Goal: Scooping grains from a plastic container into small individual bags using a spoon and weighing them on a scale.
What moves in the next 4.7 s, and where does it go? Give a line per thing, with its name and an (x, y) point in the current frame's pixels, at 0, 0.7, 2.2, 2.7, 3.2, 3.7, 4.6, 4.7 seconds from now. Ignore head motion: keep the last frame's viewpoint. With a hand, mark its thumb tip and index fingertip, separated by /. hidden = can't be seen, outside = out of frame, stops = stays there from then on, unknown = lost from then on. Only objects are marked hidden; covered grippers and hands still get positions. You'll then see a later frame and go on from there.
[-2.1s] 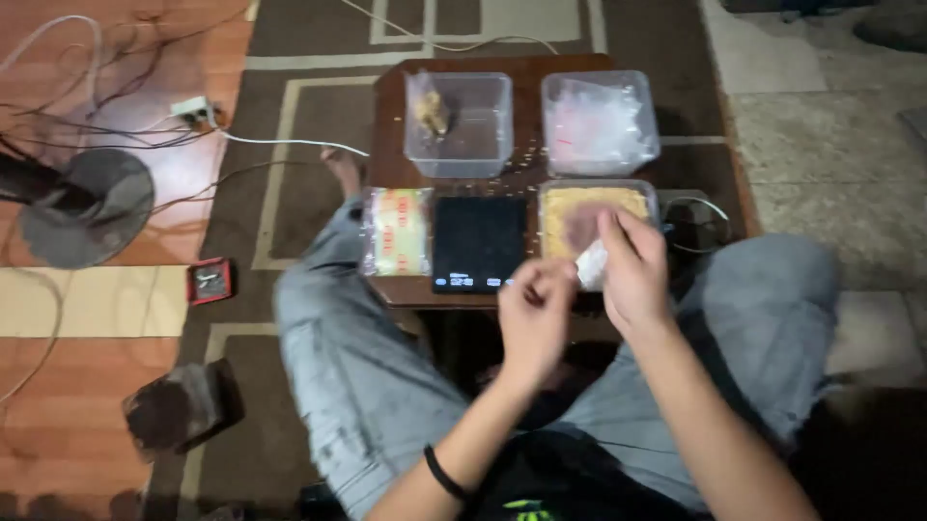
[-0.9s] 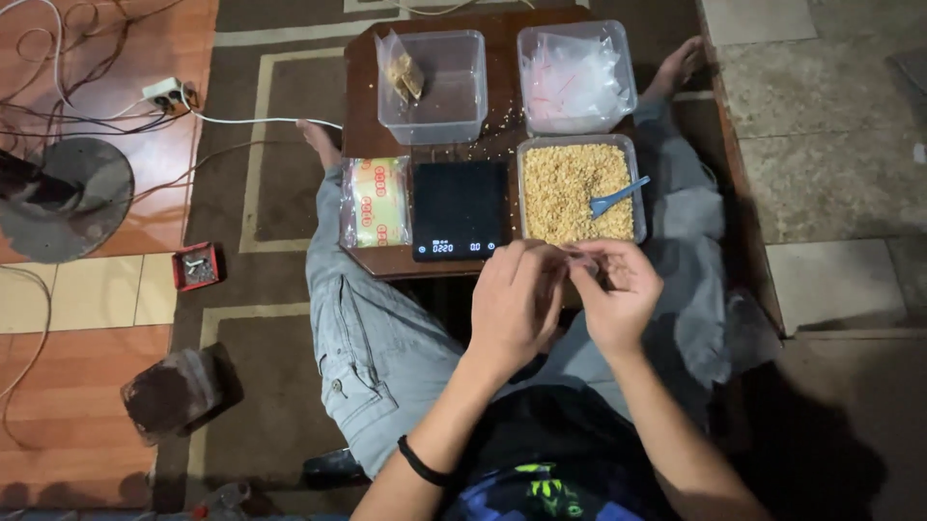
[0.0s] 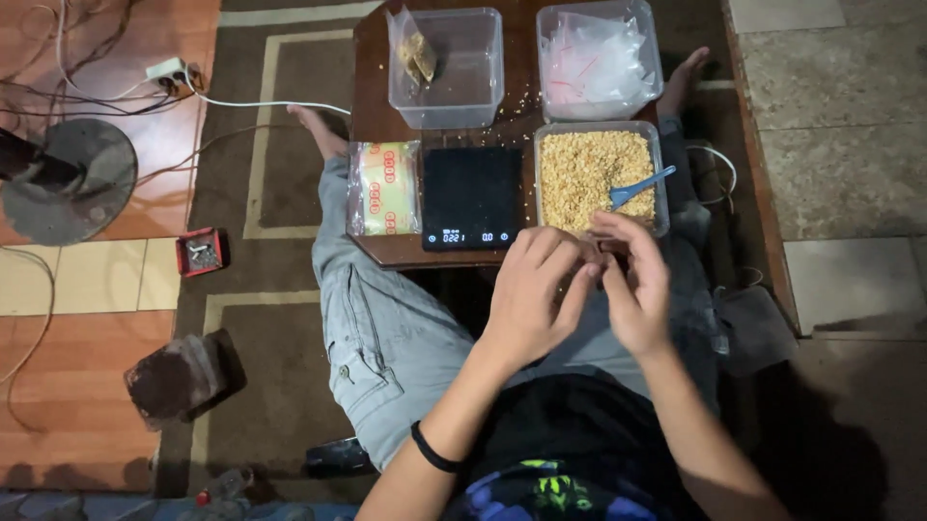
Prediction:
small clear plastic bag: (597, 260) (584, 272) (576, 286) (563, 238) (562, 205) (565, 208) (578, 210) (582, 210)
blue plastic spoon: (639, 187) (639, 187) (639, 187) (639, 187) (634, 175) (621, 190) (665, 186) (673, 180)
left hand: (594, 265)/(592, 268) (575, 266)/(572, 263) (598, 303)/(597, 275) (592, 256)/(582, 232) (581, 208)/(579, 195) (577, 210)/(581, 203) (605, 222)/(581, 194) (608, 224)/(586, 190)
right hand: (603, 256)/(596, 216) (593, 255)/(600, 252) (599, 303)/(604, 303) (681, 190)/(692, 169) (637, 174)/(627, 169) (639, 204)/(623, 196) (688, 179)/(666, 181) (700, 171)/(676, 171)

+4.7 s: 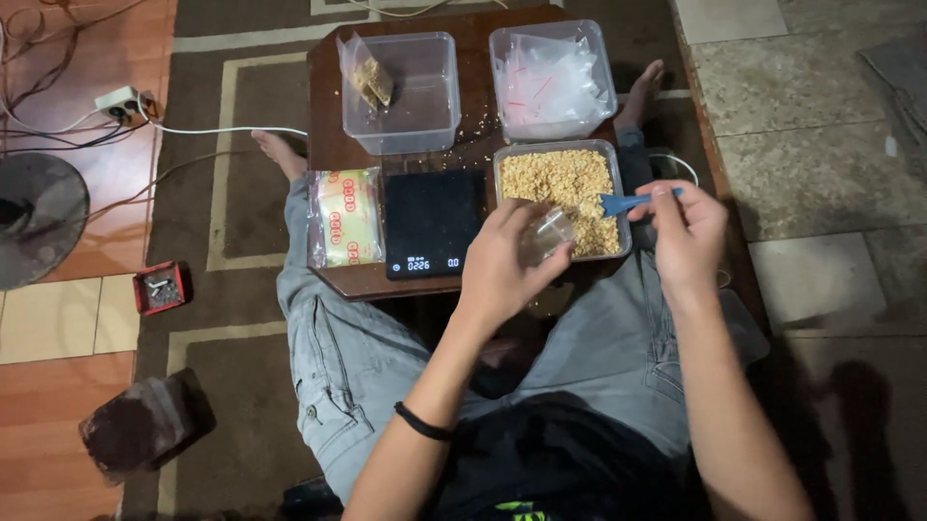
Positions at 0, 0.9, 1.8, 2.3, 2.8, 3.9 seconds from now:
blue plastic spoon: (633, 201) (609, 220) (602, 206) (613, 219) (635, 201) (618, 204)
right hand: (659, 190)/(636, 191) (630, 209)/(614, 213) (620, 195)/(603, 200) (629, 205)/(616, 210) (661, 188)/(640, 196) (639, 193)/(623, 198)

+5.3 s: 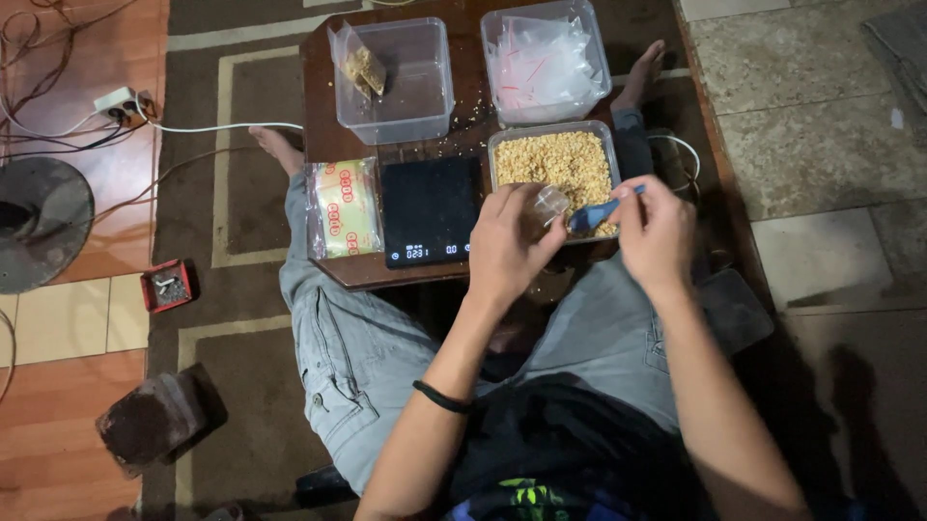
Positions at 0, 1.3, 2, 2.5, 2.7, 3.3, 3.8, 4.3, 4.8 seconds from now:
blue plastic spoon: (601, 211) (599, 198) (621, 176) (601, 184) (620, 203) (612, 202) (592, 186) (595, 203) (621, 178)
right hand: (626, 192)/(613, 199) (620, 185)/(605, 191) (652, 161)/(629, 168) (633, 168)/(612, 174) (645, 181)/(629, 192) (642, 186)/(622, 193) (616, 172)/(598, 178) (616, 191)/(602, 197) (655, 165)/(633, 170)

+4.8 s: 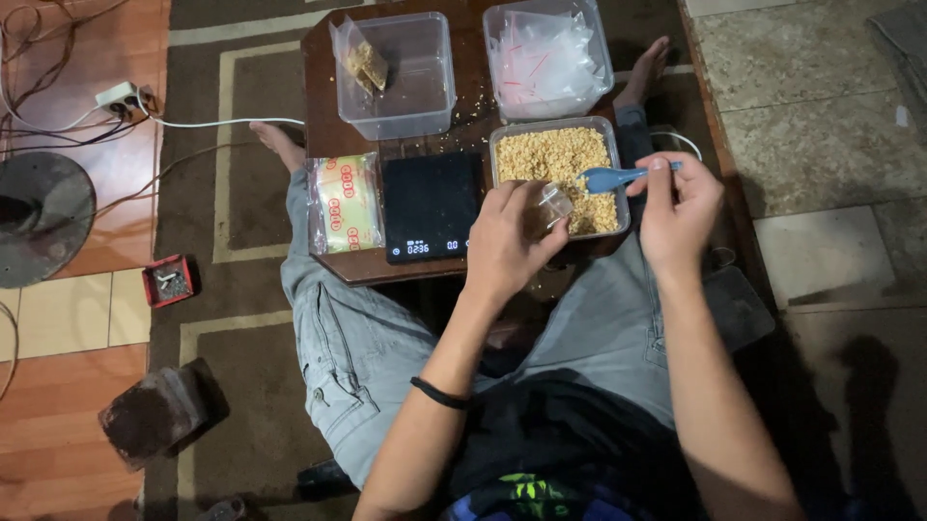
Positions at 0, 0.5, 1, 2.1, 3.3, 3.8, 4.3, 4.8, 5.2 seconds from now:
blue plastic spoon: (623, 175) (625, 186) (609, 195) (598, 177) (631, 169) (626, 172) (618, 179) (629, 171) (600, 172)
left hand: (568, 224)/(542, 185) (569, 219)/(542, 183) (567, 220)/(541, 185) (558, 208)/(539, 179) (565, 196)/(549, 163) (559, 204)/(543, 171) stops
right hand: (657, 162)/(635, 168) (653, 172)/(634, 178) (635, 183)/(615, 188) (625, 171)/(607, 171) (666, 162)/(646, 161) (659, 166)/(640, 161) (639, 172)/(622, 173) (668, 163)/(644, 161) (630, 160)/(608, 164)

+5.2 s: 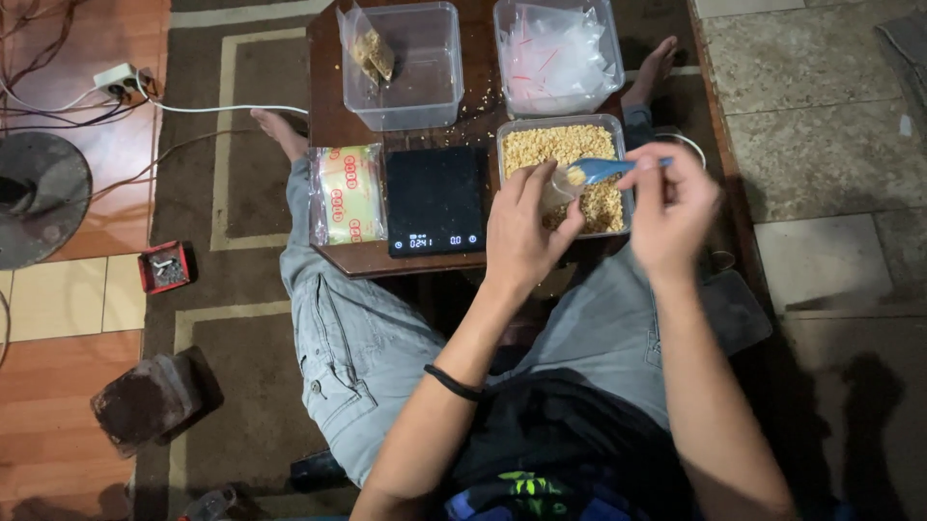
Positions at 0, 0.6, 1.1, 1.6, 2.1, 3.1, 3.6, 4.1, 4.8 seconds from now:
blue plastic spoon: (614, 168) (612, 190) (633, 177) (642, 173) (633, 196) (620, 179) (618, 205) (635, 187) (648, 170)
left hand: (575, 204)/(554, 162) (572, 202)/(553, 163) (567, 208)/(543, 146) (569, 204)/(543, 146) (570, 202)/(542, 151) stops
right hand: (646, 157)/(623, 160) (634, 181)/(618, 186) (669, 170)/(647, 171) (681, 168)/(656, 167) (652, 184)/(637, 189) (660, 171)/(635, 173) (633, 193)/(620, 200) (667, 175)/(645, 182) (688, 159)/(665, 164)

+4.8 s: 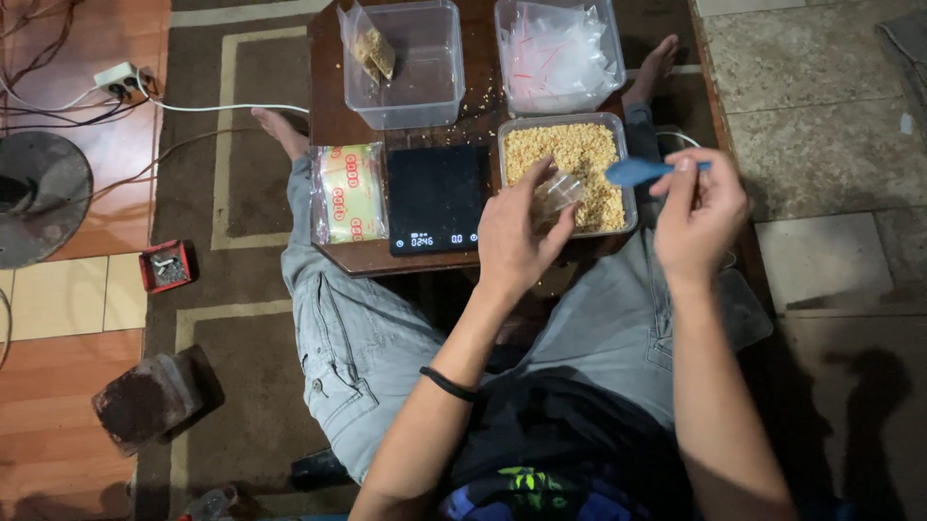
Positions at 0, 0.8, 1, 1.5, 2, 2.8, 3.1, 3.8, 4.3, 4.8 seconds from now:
blue plastic spoon: (647, 169) (632, 191) (638, 172) (634, 194) (614, 207) (634, 204) (615, 202) (619, 172) (614, 193) (612, 193)
right hand: (688, 158)/(665, 163) (664, 176)/(643, 184) (678, 158)/(654, 164) (662, 175)/(646, 183) (640, 182)/(623, 202) (664, 184)/(646, 195) (639, 185)/(622, 194) (655, 155)/(625, 162) (641, 178)/(624, 183) (643, 182)/(621, 187)

